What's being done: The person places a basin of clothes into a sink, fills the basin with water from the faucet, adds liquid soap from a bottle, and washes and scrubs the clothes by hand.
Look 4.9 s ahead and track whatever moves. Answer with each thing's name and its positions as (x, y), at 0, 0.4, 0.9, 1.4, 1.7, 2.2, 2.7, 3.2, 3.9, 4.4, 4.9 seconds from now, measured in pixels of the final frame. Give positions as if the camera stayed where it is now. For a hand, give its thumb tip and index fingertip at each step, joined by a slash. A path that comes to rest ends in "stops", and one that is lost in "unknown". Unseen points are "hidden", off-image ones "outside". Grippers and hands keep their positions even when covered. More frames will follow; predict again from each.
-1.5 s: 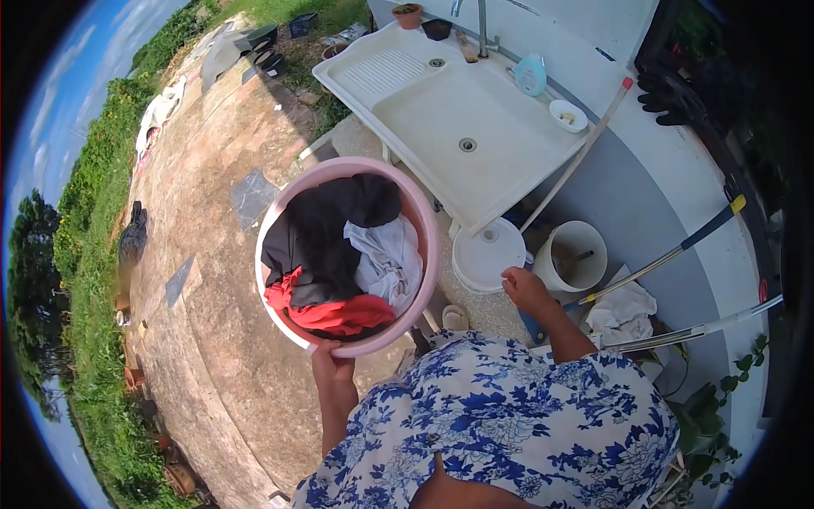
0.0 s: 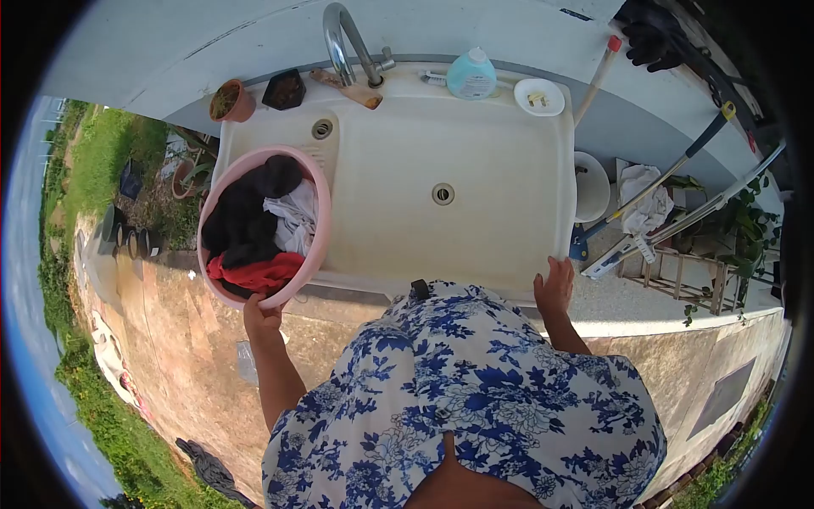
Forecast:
pink plastic basin: (265, 229) (280, 220) (376, 191) (439, 181) (432, 188) (422, 186) (422, 186) (422, 186) (446, 197) (432, 180) (432, 180)
black clothes: (244, 214) (262, 198) (366, 154) (435, 153) (429, 160) (434, 156) stops
red garment: (258, 271) (270, 268) (333, 222) (403, 204) (395, 214) (386, 205) stops
white garment: (295, 216) (316, 218) (411, 214) (464, 207) (456, 212) stops
metal faucet handle: (385, 60) (385, 60) (385, 60) (385, 60) (385, 60) (385, 60) (385, 60) (416, 57) (408, 65) stops
left hand: (261, 294)/(262, 289) (272, 295)/(268, 283) (323, 256)/(320, 243) (391, 225)/(392, 222) (381, 235)/(365, 225) (346, 264)/(321, 246) unknown
right hand: (540, 280)/(551, 259) (542, 266)/(554, 254) (541, 268)/(555, 256) (538, 271)/(551, 256) (540, 270)/(551, 254) (473, 183)/(474, 165) (403, 81)/(401, 60) (413, 69)/(401, 54) (516, 241)/(531, 241) (479, 231)/(477, 232) (462, 284)/(475, 276)

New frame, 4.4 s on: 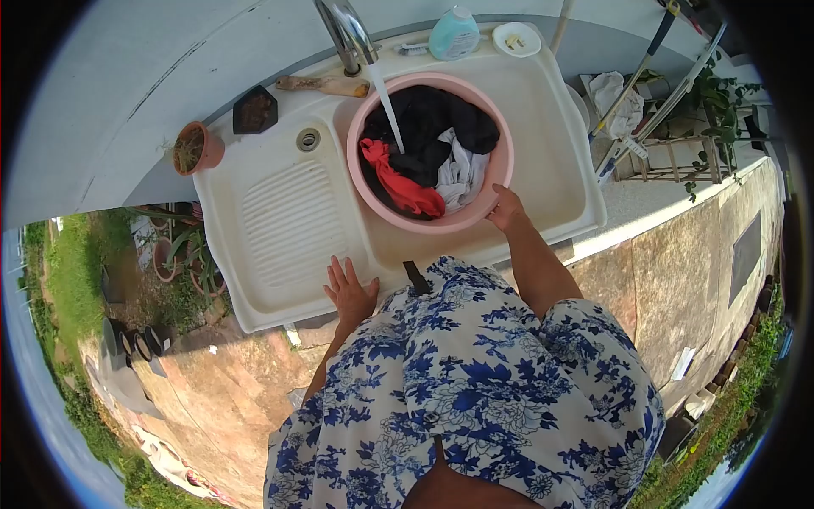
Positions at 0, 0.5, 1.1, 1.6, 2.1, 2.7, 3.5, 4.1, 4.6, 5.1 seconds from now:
right hand: (494, 184)/(489, 186) (501, 239)/(508, 227) stops

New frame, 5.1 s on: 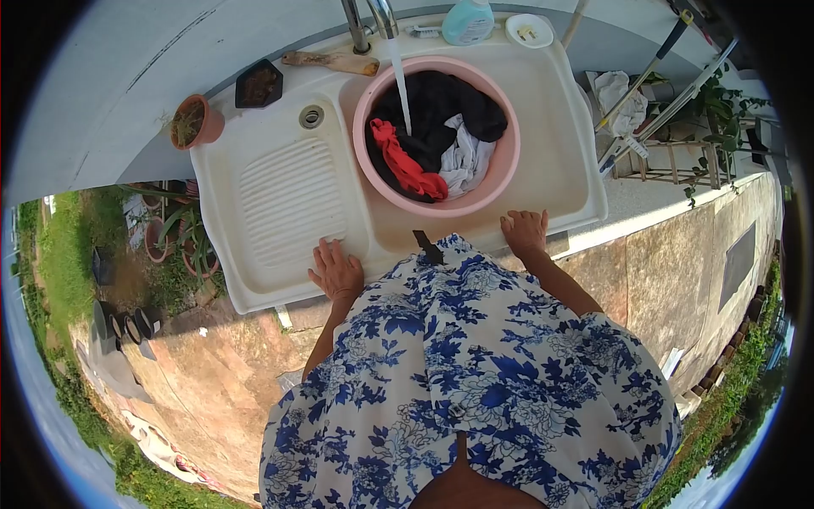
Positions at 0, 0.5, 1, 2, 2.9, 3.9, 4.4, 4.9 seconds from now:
right hand: (504, 221)/(512, 214) (504, 220)/(512, 215) (504, 221)/(512, 216) (497, 206)/(505, 199) (480, 123)/(479, 110) unknown

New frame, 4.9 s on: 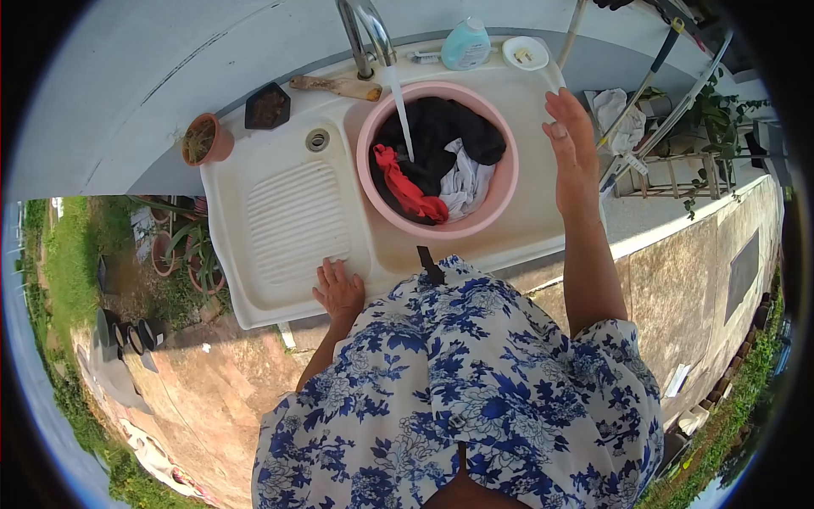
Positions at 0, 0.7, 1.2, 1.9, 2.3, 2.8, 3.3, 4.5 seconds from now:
black clothes: (435, 132) (439, 130) (444, 124) (430, 123) (436, 131) (458, 107) (445, 152) (432, 148)
red garment: (407, 190) (420, 187) (433, 168) (428, 162) (426, 165) (430, 134) (382, 123) (382, 123)
white garment: (466, 181) (472, 168) (472, 187) (456, 135) (456, 135) (461, 164) hidden hidden
right hand: (555, 125)/(563, 95) (437, 186)/(442, 150) (446, 161)/(445, 152) (432, 161)/(449, 120) (421, 155)/(434, 136) (464, 136)/(473, 114) (475, 181)/(487, 165) (439, 125)/(442, 113)

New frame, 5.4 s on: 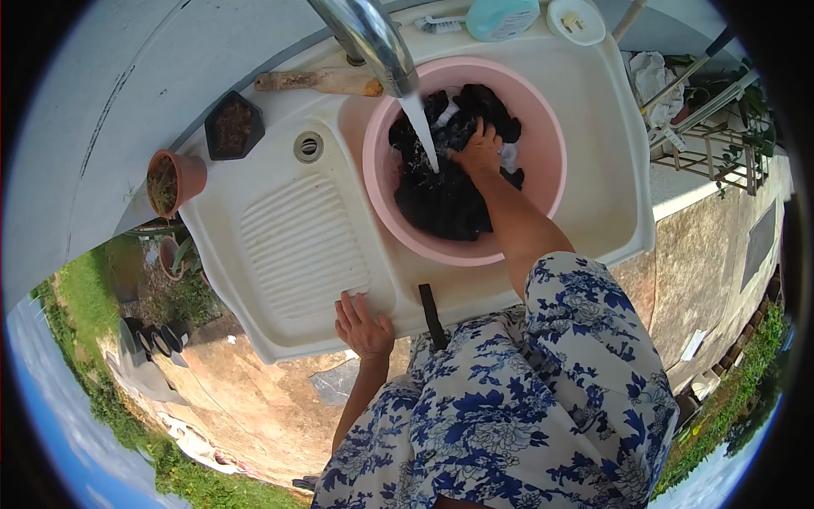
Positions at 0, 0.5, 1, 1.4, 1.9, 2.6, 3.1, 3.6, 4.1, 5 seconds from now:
black clothes: (445, 176) (457, 181) (444, 179) (443, 193) stops
white garment: (506, 155) (472, 178) (472, 178) (501, 178) (486, 162) (496, 135) (483, 139) (462, 165) (459, 171) (465, 159)
right hand: (448, 155)/(482, 118) (472, 144)/(479, 129) (420, 214)/(422, 184) (451, 182)/(450, 147) (476, 169)/(487, 163) (487, 157)/(496, 121) (474, 111)/(486, 106) (455, 201)/(444, 174) (418, 62)/(411, 56) (435, 180)/(434, 139)

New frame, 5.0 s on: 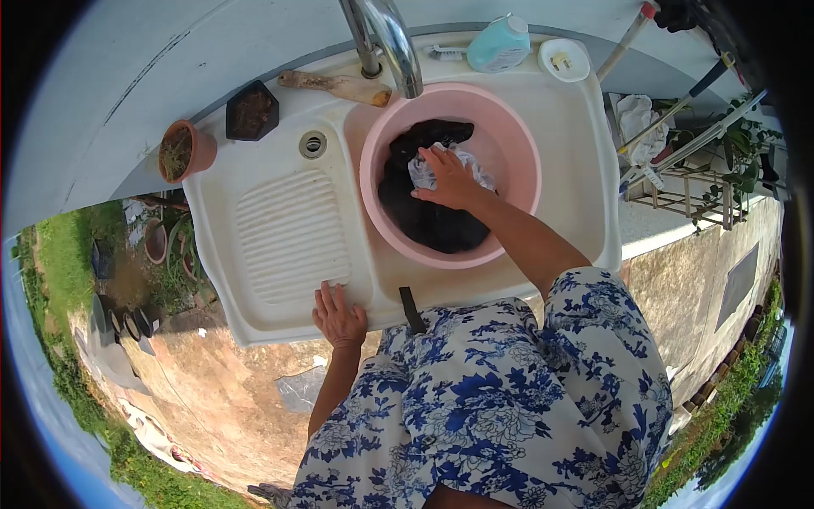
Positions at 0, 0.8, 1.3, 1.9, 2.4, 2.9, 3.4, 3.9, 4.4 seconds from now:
black clothes: (429, 206) (429, 206) (429, 206) (429, 206) (444, 188) (404, 242) (425, 196) (432, 183) (448, 187)
white garment: (450, 171) (475, 157) (472, 141) (472, 159) (479, 167) stops
right hand: (422, 188)/(425, 152) (473, 157)/(492, 127) (466, 142)/(470, 139) (480, 151)/(477, 146) (460, 180)/(474, 163) (477, 185)/(465, 180) (452, 206)/(484, 167) (477, 173)/(485, 165) (463, 225)/(477, 181)

